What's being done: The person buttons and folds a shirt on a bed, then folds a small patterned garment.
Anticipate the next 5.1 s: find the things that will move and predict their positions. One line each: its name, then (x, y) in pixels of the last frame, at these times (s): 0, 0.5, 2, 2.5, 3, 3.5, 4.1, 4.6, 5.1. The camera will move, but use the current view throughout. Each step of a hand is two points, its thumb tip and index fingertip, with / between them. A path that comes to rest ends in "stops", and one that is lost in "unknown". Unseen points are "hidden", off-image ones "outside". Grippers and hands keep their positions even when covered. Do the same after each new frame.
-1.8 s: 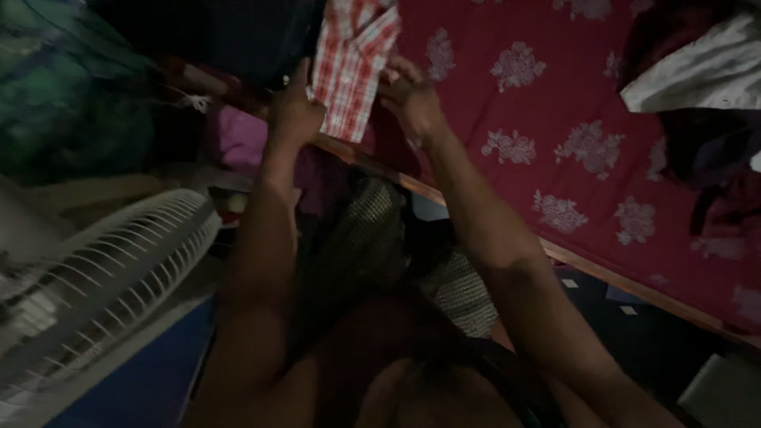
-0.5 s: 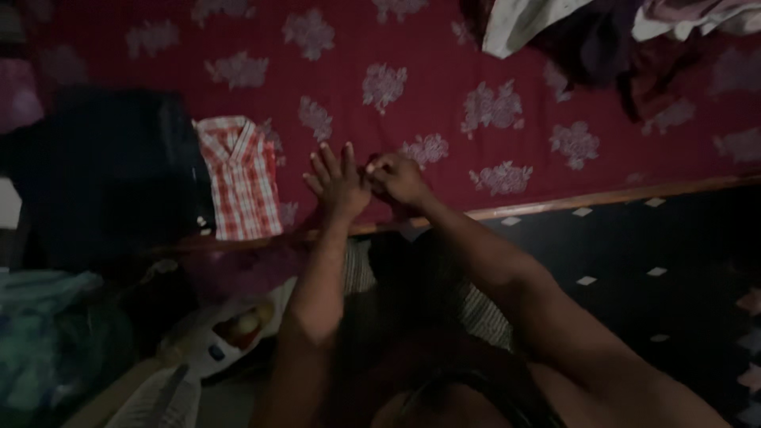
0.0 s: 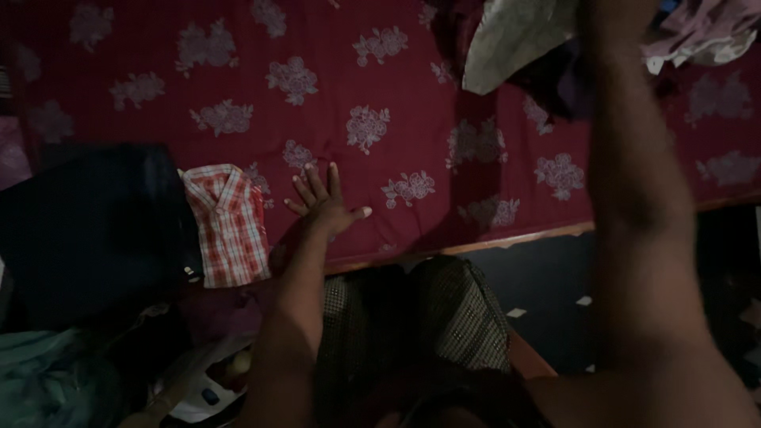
orange long-sleeved shirt: hidden (499, 58) (440, 152) (437, 225) (419, 298) (391, 281) (396, 281) (388, 259) (398, 280)
left hand: (372, 212)/(330, 164) (360, 203)/(327, 155) (362, 189)/(338, 158) (395, 227)/(394, 214) (361, 279)/(374, 264) (316, 255)/(323, 237) (333, 265)/(333, 252) (369, 277)/(362, 261) (393, 312)/(387, 314)

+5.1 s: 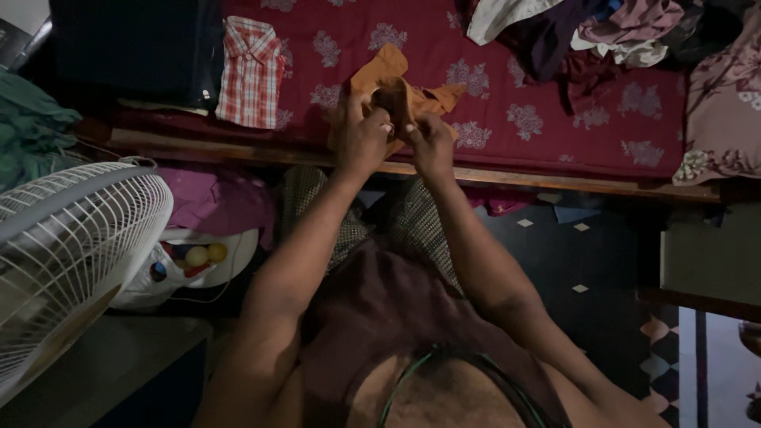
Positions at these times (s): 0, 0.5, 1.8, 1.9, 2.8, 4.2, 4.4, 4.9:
orange long-sleeved shirt: (397, 107) (401, 114) (405, 113) (406, 112) (407, 116) (408, 113) (411, 110) (433, 111)
left hand: (388, 125)/(384, 125) (395, 126)/(395, 132) (385, 129)/(380, 111) (383, 128)/(380, 110) (387, 123)/(385, 99) (386, 107)/(375, 52) (358, 70)/(362, 43) (361, 57)/(362, 39)
right hand: (409, 126)/(412, 120) (397, 135)/(398, 132) (390, 135)/(394, 135) (390, 133)/(394, 133) (393, 130)/(398, 126) (449, 63)/(430, 50) (477, 49)/(470, 27) (533, 98)/(539, 88)

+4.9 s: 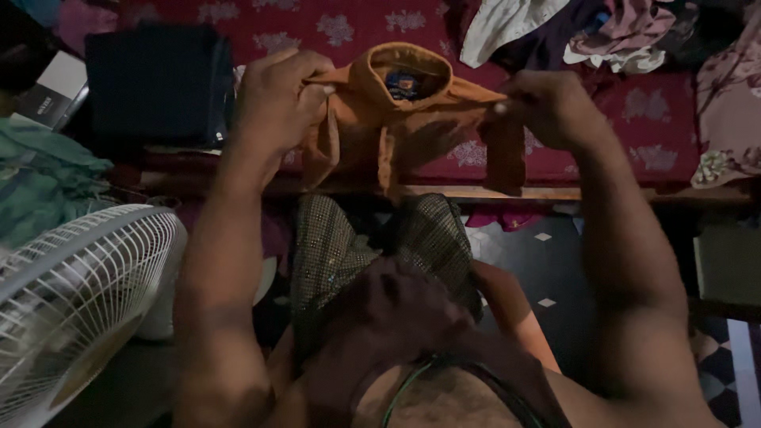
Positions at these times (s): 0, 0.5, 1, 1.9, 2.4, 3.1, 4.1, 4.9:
orange long-sleeved shirt: (402, 128) (406, 63) (392, 76) (397, 103) stops
left hand: (326, 85)/(325, 69) (377, 21)/outside (383, 160)/(382, 138) (389, 157)/(389, 154) (385, 157)/(389, 147) (398, 156)/(401, 156) (399, 153)/(399, 150) (394, 160)/(394, 155)
right hand: (500, 107)/(505, 97) (471, 2)/outside (417, 148)/(412, 133) (410, 160)/(417, 152) (421, 157)/(422, 154) (407, 159)/(405, 160) (402, 152)/(405, 152) (395, 141)/(398, 135)

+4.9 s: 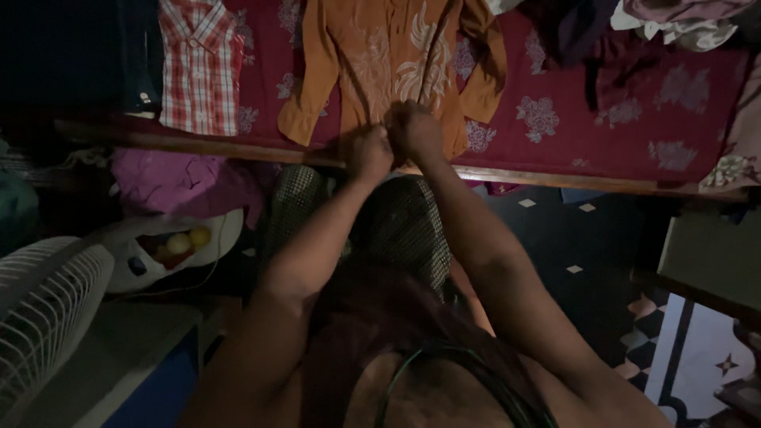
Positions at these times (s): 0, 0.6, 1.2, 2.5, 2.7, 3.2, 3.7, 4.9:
orange long-sleeved shirt: (396, 69) (396, 75) (394, 73) (394, 77) (398, 77) (397, 78) (400, 87) (393, 93)
left hand: (384, 137)/(385, 131) (389, 125)/(392, 123) (397, 117)/(395, 116) (390, 127)/(391, 117) (387, 131)/(384, 117) (389, 137)/(387, 123) (393, 121)/(397, 113) (393, 121)/(395, 118)
right hand: (389, 120)/(394, 111) (403, 122)/(404, 116) (406, 121)/(403, 121) (412, 107)/(412, 99) (399, 117)/(397, 109) (411, 119)/(411, 112) (400, 115)/(404, 106) (408, 127)/(404, 123)

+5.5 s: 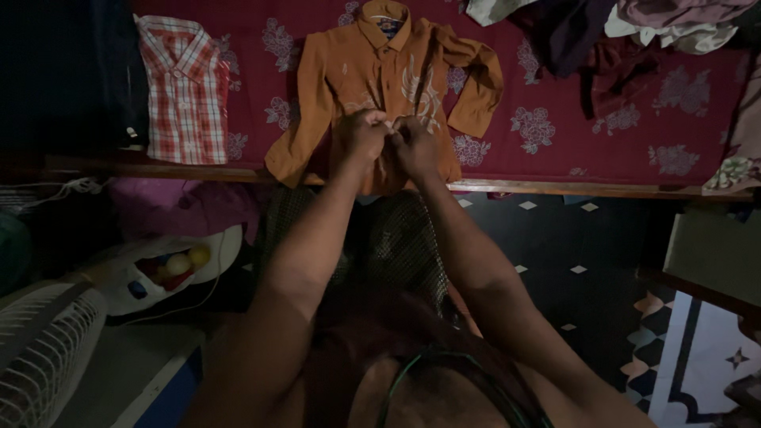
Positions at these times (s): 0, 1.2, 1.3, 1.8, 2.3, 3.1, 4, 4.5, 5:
right hand: (393, 133)/(398, 127) (389, 135)/(396, 131) (390, 135)/(397, 127) (389, 136)/(397, 125) (403, 131)/(400, 124) (401, 130)/(398, 129) (398, 129)/(396, 130) (392, 133)/(398, 129) (410, 119)/(411, 114)

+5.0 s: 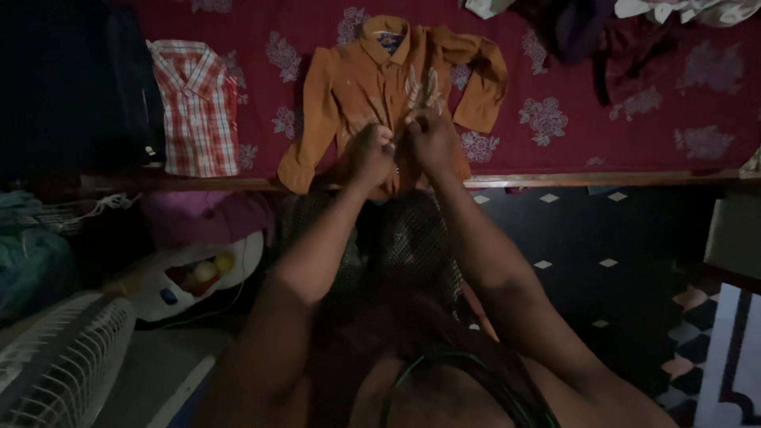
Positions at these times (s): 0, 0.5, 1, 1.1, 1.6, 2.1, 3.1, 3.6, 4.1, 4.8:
orange long-sleeved shirt: (391, 109) (394, 124) (391, 127) (392, 127) (391, 125) (393, 128) (399, 125) (430, 42) (459, 27) (402, 102)
left hand: (391, 140)/(388, 133) (389, 153)/(390, 148) (390, 129)/(392, 126) (391, 129)/(392, 127) (389, 127)/(392, 122) (391, 126)/(390, 122) (351, 84)/(323, 53) outside outside (358, 122)/(356, 90)
right hand: (411, 121)/(413, 117) (393, 128)/(396, 120) (402, 129)/(403, 125) (401, 127)/(403, 123) (405, 132)/(399, 126) (397, 130)/(400, 122) (442, 63)/(447, 43) (617, 1)/outside (517, 165)/(510, 164) (427, 185)/(421, 174)

